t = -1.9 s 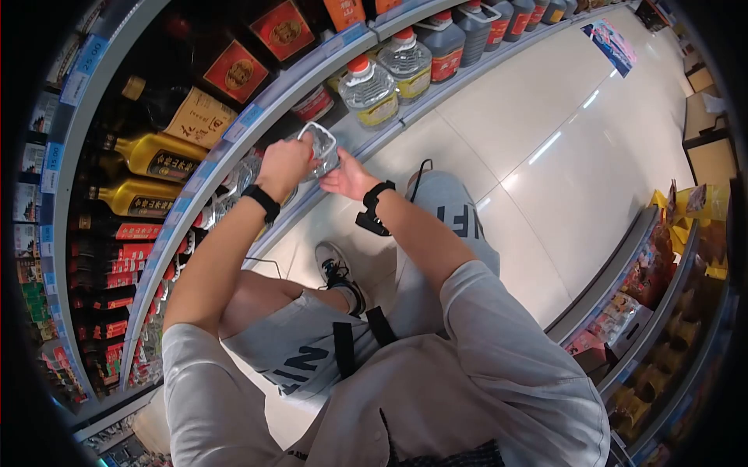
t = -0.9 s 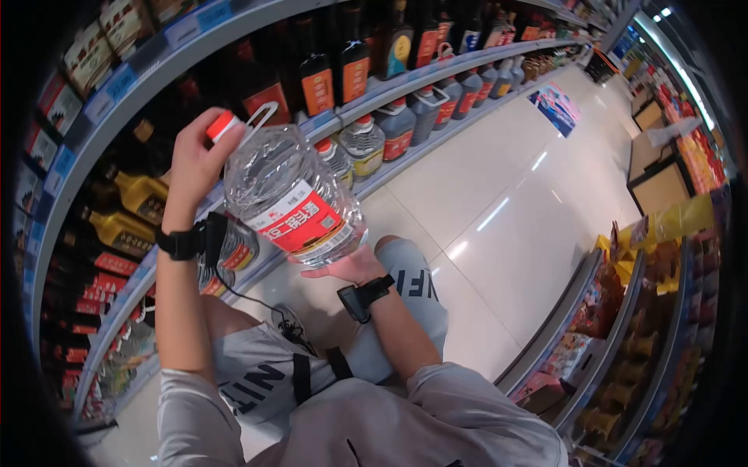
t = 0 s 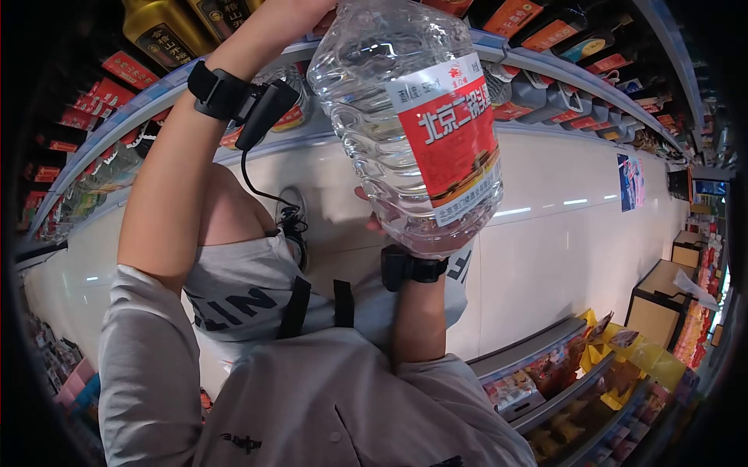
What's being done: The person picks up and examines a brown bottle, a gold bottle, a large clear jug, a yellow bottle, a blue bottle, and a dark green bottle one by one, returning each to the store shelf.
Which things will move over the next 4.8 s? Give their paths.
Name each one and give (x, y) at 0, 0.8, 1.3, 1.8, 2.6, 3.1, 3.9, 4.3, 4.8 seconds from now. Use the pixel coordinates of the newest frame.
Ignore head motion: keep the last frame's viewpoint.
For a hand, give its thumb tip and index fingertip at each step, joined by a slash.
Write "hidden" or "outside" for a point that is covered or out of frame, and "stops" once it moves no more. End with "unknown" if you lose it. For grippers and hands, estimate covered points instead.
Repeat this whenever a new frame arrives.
large clear jug with red label and red cap: (415, 123) (418, 118) (439, 121) (440, 117) (404, 138) (450, 131) (431, 128) (430, 129) (435, 118)
left hand: outside outside outside outside outside/(393, 1) outside outside outside outside/(420, 3)
right hand: (463, 171)/(391, 155) (449, 182)/(412, 165) (462, 182)/(429, 162) (468, 179)/(420, 148) unknown

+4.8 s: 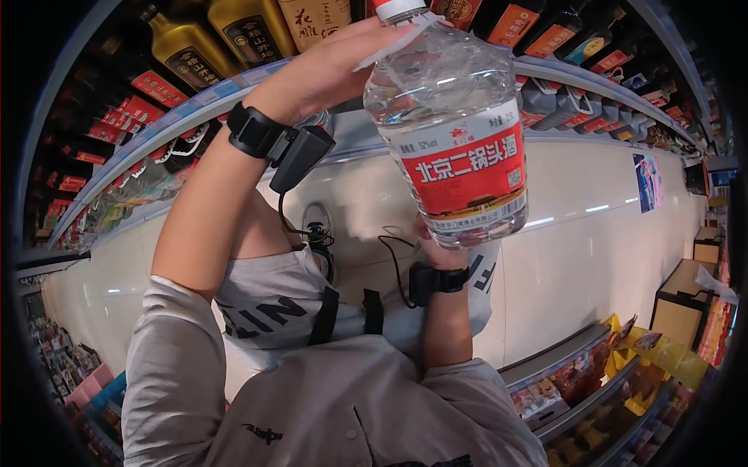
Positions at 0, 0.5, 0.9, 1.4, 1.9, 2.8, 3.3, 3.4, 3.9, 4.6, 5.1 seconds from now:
large clear jug with red label and red cap: (450, 131) (435, 123) (427, 124) (406, 116) (380, 130) (366, 121) (355, 114) (355, 114) (359, 119) (369, 128) (369, 128)
left hand: (404, 26)/(427, 26) (397, 24)/(410, 34) (389, 26)/(403, 36) (390, 38)/(401, 38) (398, 123)/(401, 89) (366, 126)/(370, 98) (356, 109)/(356, 85) (356, 106)/(353, 82) (380, 91)/(366, 74) (423, 73)/(416, 54) (421, 70)/(420, 57)
right hand: (471, 197)/(433, 173) (453, 182)/(422, 165) (449, 184)/(416, 167) (423, 173)/(408, 160) (388, 159)/(387, 139) (378, 138)/(376, 139) (368, 137)/(375, 125) (365, 138)/(375, 122) (364, 138)/(375, 122) (399, 103)/(396, 98) (402, 98)/(397, 95)

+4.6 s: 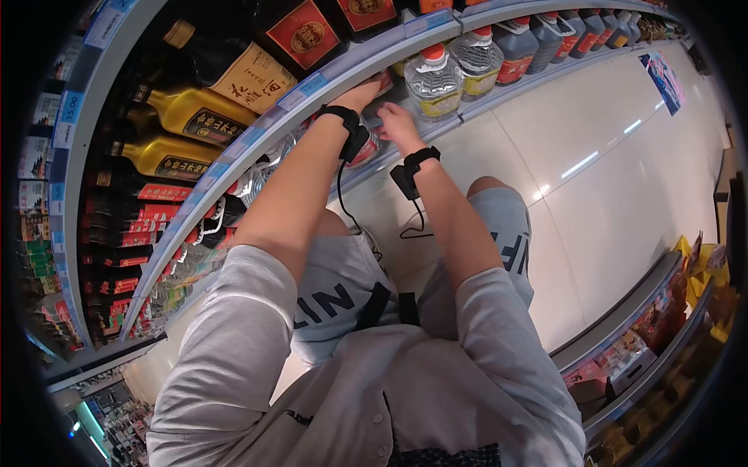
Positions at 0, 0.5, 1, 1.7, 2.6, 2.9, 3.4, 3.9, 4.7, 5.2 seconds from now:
large clear jug with red label and red cap: hidden hidden (383, 88) (381, 97) (396, 104) (393, 107) (396, 110) (398, 113) (411, 141) (396, 152)
left hand: (384, 72)/(371, 57) (384, 69)/(379, 57) (382, 67)/(376, 62) (389, 105)/(379, 70) (389, 107)/(388, 87) (393, 116)/(394, 93) (401, 115)/(396, 92) (408, 113)/(387, 98) (408, 103)/(378, 92) (356, 54)/(347, 56)
right hand: (379, 110)/(376, 106) (380, 103)/(376, 102) (388, 83)/(385, 84) (404, 88)/(384, 90) (395, 106)/(388, 108) (414, 114)/(404, 119) (425, 115)/(405, 128) (421, 119)/(390, 125) (449, 151)/(430, 153) (451, 157)/(416, 155)

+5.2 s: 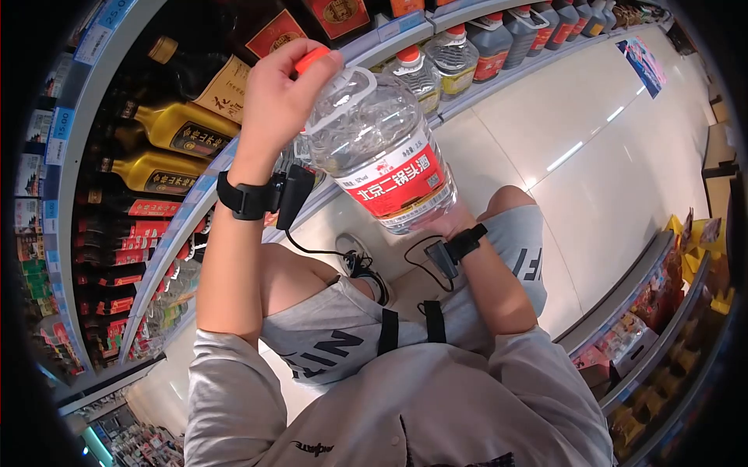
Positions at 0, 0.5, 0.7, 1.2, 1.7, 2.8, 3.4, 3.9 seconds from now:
large clear jug with red label and red cap: (380, 152) (361, 143) (357, 142) (363, 154) (348, 148) (371, 149) (363, 142) (357, 143)
left hand: (338, 59)/(329, 62) (297, 57)/(296, 55) (288, 60)/(287, 52) (285, 65)/(318, 67) (253, 62)/(294, 65) (305, 67)/(323, 67) (294, 56)/(323, 60) (291, 50)/(324, 59)
right hand: (433, 154)/(399, 154) (436, 144)/(388, 141) (434, 142)/(385, 140) (416, 149)/(372, 152) (428, 139)/(391, 137) (408, 157)/(372, 162) (410, 159)/(379, 164) (437, 160)/(394, 143)

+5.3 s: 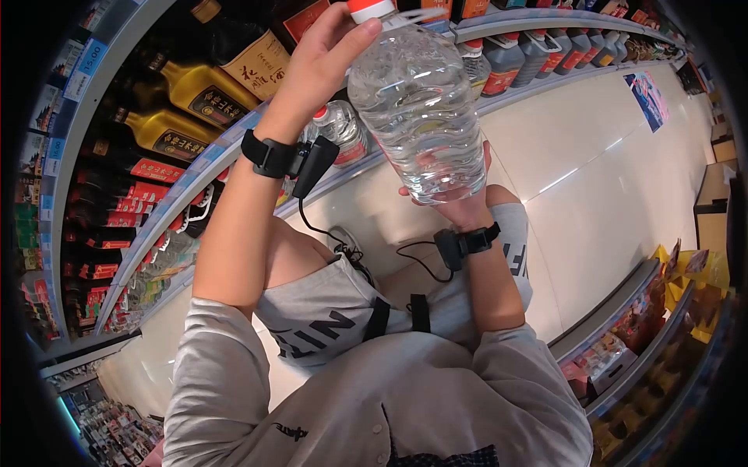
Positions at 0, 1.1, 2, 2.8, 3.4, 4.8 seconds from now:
large clear jug with red label and red cap: (417, 113) (409, 111) (399, 107) (403, 107) (400, 114) hidden
left hand: (367, 26)/(368, 8) (428, 103)/(409, 63) (401, 99)/(385, 77) (400, 109)/(390, 90) (400, 109)/(391, 86) unknown
right hand: (484, 141)/(428, 131) (449, 126)/(409, 126) (424, 105)/(400, 114) (421, 111)/(410, 112) (420, 124)/(422, 115) unknown

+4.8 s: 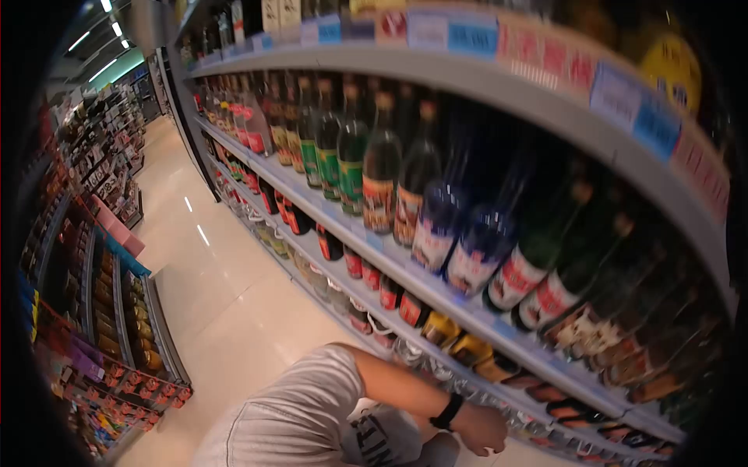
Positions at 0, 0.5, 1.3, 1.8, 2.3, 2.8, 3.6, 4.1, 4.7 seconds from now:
yellow bottle: hidden (603, 22) (603, 22) (603, 22) (603, 22) (595, 70) (620, 26) outside hidden

